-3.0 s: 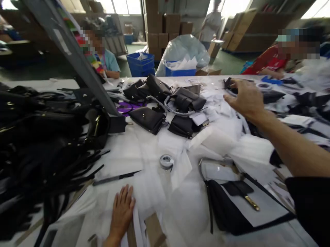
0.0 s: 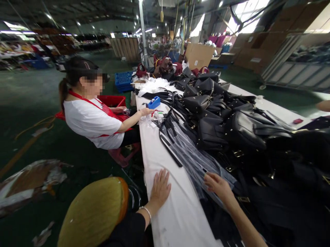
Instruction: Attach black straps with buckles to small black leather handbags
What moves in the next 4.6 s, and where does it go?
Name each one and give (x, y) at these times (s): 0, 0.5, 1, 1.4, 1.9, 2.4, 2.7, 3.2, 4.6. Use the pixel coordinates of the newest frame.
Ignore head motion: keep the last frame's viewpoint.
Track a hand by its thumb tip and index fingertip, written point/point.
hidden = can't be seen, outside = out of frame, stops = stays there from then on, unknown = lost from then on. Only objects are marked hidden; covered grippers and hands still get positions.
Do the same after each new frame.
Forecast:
small black leather handbag with gold studs: (211, 130) (211, 130) (216, 119) (223, 111) (226, 108) (217, 118) (204, 123) stops
right hand: (207, 176)/(206, 176) (200, 145)/(197, 146) (223, 125)/(216, 124) (234, 113)/(228, 113) (226, 119)/(224, 118) (217, 130)/(218, 130) (211, 147)/(210, 148) (208, 160)/(214, 158) outside/(226, 240)

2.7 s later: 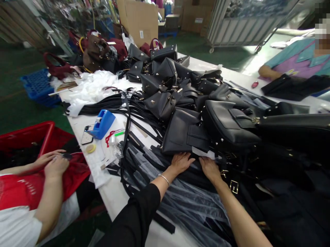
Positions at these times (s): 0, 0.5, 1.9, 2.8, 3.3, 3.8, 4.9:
left hand: (195, 160)/(191, 155) (194, 157)/(192, 155) outside unknown
right hand: (200, 160)/(199, 158) (207, 188)/(210, 176) outside outside unknown

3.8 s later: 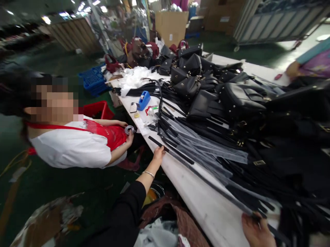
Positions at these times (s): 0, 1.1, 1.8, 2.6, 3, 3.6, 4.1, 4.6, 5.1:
black strap in clear plastic sleeve: (206, 180) (207, 178) (209, 186) (233, 193) (243, 188) (226, 180) (237, 186) (229, 183) (229, 182)
small black leather handbag with flap tab: (304, 167) (304, 167) (304, 167) (304, 167) (295, 158) (292, 183) outside outside outside
small black leather handbag with gold clasp: (315, 100) (315, 100) (315, 100) (315, 100) (315, 100) (315, 100) (315, 100) (273, 120) (271, 119)
left hand: (164, 145)/(164, 147) (169, 149)/(168, 149) (184, 163)/(178, 164) (265, 143)/(261, 141) (292, 152)/(286, 150) (320, 174)/(310, 172) outside (280, 122)/(269, 114) (265, 116)/(261, 115)

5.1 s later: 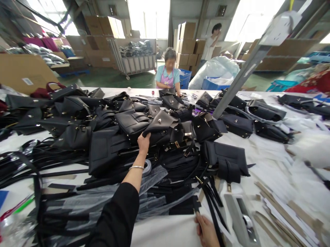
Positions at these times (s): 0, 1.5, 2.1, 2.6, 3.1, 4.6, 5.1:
black strap in clear plastic sleeve: (173, 204) outside outside outside outside stops
small black leather handbag with gold clasp: (161, 126) (184, 212) (181, 215) (178, 220) (177, 217) (179, 215) (188, 213)
left hand: (150, 133)/(149, 132) (181, 230)/(182, 219) (176, 219)/(177, 220) (171, 219)/(171, 223) (158, 214)/(156, 203) (167, 224)/(166, 211) (171, 223)/(172, 207)
right hand: (197, 211)/(196, 223) outside/(203, 242) (204, 241)/(202, 237) (174, 229)/(175, 222) (174, 221)/(175, 219) (179, 217)/(178, 217) (181, 211)/(180, 210)

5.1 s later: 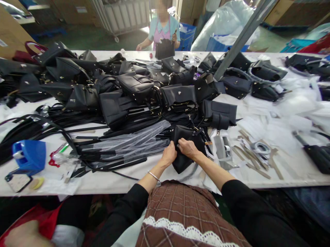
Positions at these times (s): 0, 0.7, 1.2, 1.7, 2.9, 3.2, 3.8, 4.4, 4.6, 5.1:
small black leather handbag with gold clasp: (185, 148) (185, 148) (185, 148) (187, 149) (188, 151) (189, 153) (177, 155) stops
left hand: (173, 152)/(174, 145) (175, 151)/(173, 145) (175, 151)/(173, 145) (175, 152)/(173, 146) (175, 149)/(174, 145) (177, 150)/(180, 145) (177, 160)/(181, 158) (181, 163)/(186, 162) stops
right hand: (180, 145)/(179, 145) (179, 149)/(177, 150) (179, 146)/(182, 150) (178, 148)/(183, 153) (223, 211)/(230, 220) (251, 225)/(256, 232) (199, 148)/(198, 148) (199, 150)/(198, 152) (202, 148)/(200, 150) (205, 146)/(201, 141)

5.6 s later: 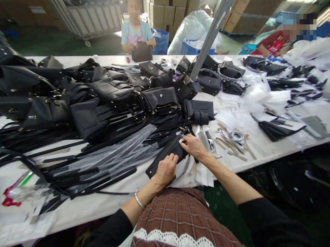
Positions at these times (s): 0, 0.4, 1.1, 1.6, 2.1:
small black leather handbag with gold clasp: (167, 157) (167, 157) (168, 157) (172, 159) (176, 160)
left hand: (172, 164)/(176, 162) (173, 163)/(178, 161) (170, 164)/(169, 158) (152, 177)/(149, 166) (159, 170)/(157, 169)
right hand: (182, 142)/(182, 143) (182, 141)/(182, 143) (204, 143)/(202, 146) (233, 184)/(232, 179) (171, 181)/(170, 182)

